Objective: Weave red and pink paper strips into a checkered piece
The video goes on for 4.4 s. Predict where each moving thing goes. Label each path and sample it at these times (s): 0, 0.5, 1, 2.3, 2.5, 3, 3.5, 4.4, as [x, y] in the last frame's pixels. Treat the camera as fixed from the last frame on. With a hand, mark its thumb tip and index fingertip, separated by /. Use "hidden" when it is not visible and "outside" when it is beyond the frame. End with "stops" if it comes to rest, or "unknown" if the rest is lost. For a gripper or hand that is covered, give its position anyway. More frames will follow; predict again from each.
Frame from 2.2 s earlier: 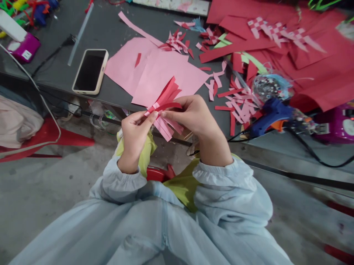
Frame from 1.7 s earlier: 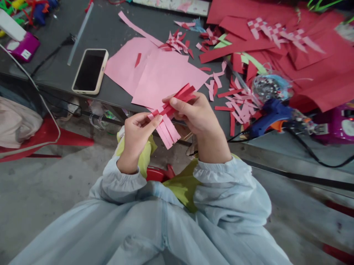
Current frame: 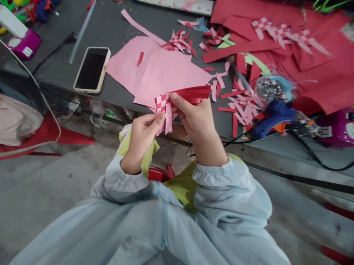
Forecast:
left hand: [168, 115]/[163, 130] [167, 114]/[160, 114] [167, 113]/[159, 113] [160, 110]/[155, 114] [160, 110]/[154, 114] [160, 108]/[157, 116] [171, 116]/[165, 130] [168, 116]/[166, 124]
right hand: [170, 94]/[175, 103] [171, 92]/[176, 101] [171, 93]/[179, 106] [157, 122]/[167, 123] [168, 100]/[179, 117] [172, 95]/[183, 116] [171, 93]/[176, 113] [160, 107]/[171, 116]

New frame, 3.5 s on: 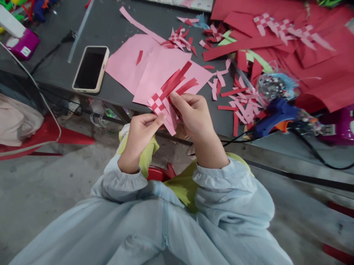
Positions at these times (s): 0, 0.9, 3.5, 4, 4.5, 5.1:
red and pink woven paper piece: [164, 101] [169, 101] [171, 108] [171, 107] [171, 109] [165, 106]
left hand: [171, 115]/[165, 130] [167, 116]/[166, 124] [159, 113]/[157, 113] [159, 112]/[157, 114] [163, 112]/[159, 115] [153, 107]/[152, 112]
right hand: [170, 91]/[175, 113] [160, 106]/[170, 115] [157, 125]/[166, 123] [175, 94]/[176, 104] [174, 92]/[177, 101] [157, 117]/[173, 123]

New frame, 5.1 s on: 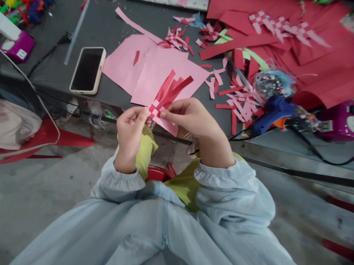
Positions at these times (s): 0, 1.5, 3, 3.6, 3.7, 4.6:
left hand: [150, 108]/[150, 113] [168, 116]/[163, 120] unknown
right hand: [155, 117]/[171, 123] [160, 100]/[165, 110] [159, 101]/[161, 111] [167, 92]/[170, 110] [171, 88]/[174, 109] [153, 116]/[166, 121]

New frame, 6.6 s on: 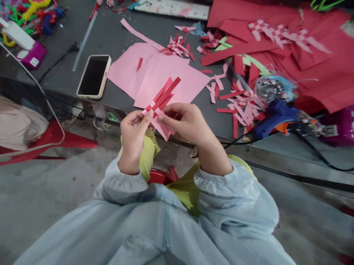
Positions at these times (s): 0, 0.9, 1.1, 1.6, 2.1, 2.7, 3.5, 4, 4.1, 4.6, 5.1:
red and pink woven paper piece: [158, 110] [159, 110] [158, 113] [172, 106] outside [283, 8] [262, 6] [258, 21] [259, 22] [254, 22] [253, 24]
left hand: [156, 111]/[151, 119] [157, 111]/[152, 118] [159, 113]/[152, 121] [167, 111]/[161, 112] outside outside/[237, 28] outside/[232, 27] [239, 27]/[227, 43] [238, 27]/[227, 42] [247, 26]/[225, 39] [245, 27]/[224, 41]
right hand: [156, 117]/[160, 121] [158, 116]/[167, 127] [157, 118]/[169, 130] [164, 111]/[166, 109] outside/[242, 6] [282, 21]/outside outside/[248, 35] outside/[261, 36] outside/[263, 36] outside/[266, 41] outside/[276, 25]

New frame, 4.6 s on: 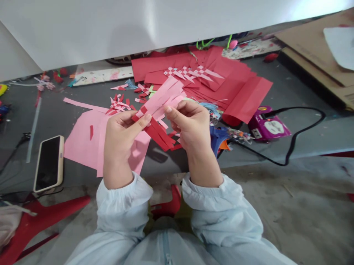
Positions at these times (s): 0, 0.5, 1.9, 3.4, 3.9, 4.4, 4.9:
left hand: [154, 116]/[146, 121] [153, 116]/[146, 123] [156, 118]/[149, 125] [161, 126]/[153, 133] [165, 124]/[153, 136] [163, 126]/[155, 133] [156, 116]/[148, 125]
right hand: [163, 107]/[173, 117] [170, 103]/[173, 106] [156, 115]/[162, 121] [160, 108]/[166, 119] [157, 110]/[169, 125] [158, 110]/[169, 124] [149, 127]/[155, 124]

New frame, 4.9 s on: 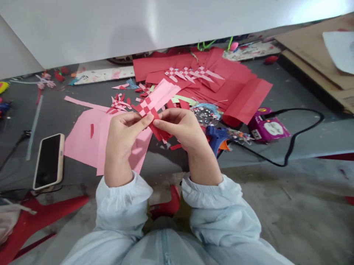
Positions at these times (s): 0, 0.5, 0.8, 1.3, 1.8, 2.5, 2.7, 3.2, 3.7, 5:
left hand: [157, 114]/[149, 124] [150, 113]/[144, 121] [152, 114]/[147, 117] [156, 117]/[149, 116] [154, 112]/[147, 115] [153, 111]/[146, 111] [154, 111]/[148, 111] stops
right hand: [150, 125]/[156, 123] [152, 123]/[157, 121] [151, 123]/[155, 124] [149, 126]/[154, 127] [149, 129]/[154, 129] [152, 118]/[157, 122] [153, 116]/[157, 123] [154, 117]/[160, 125] [153, 116]/[158, 123] [156, 111]/[157, 119]

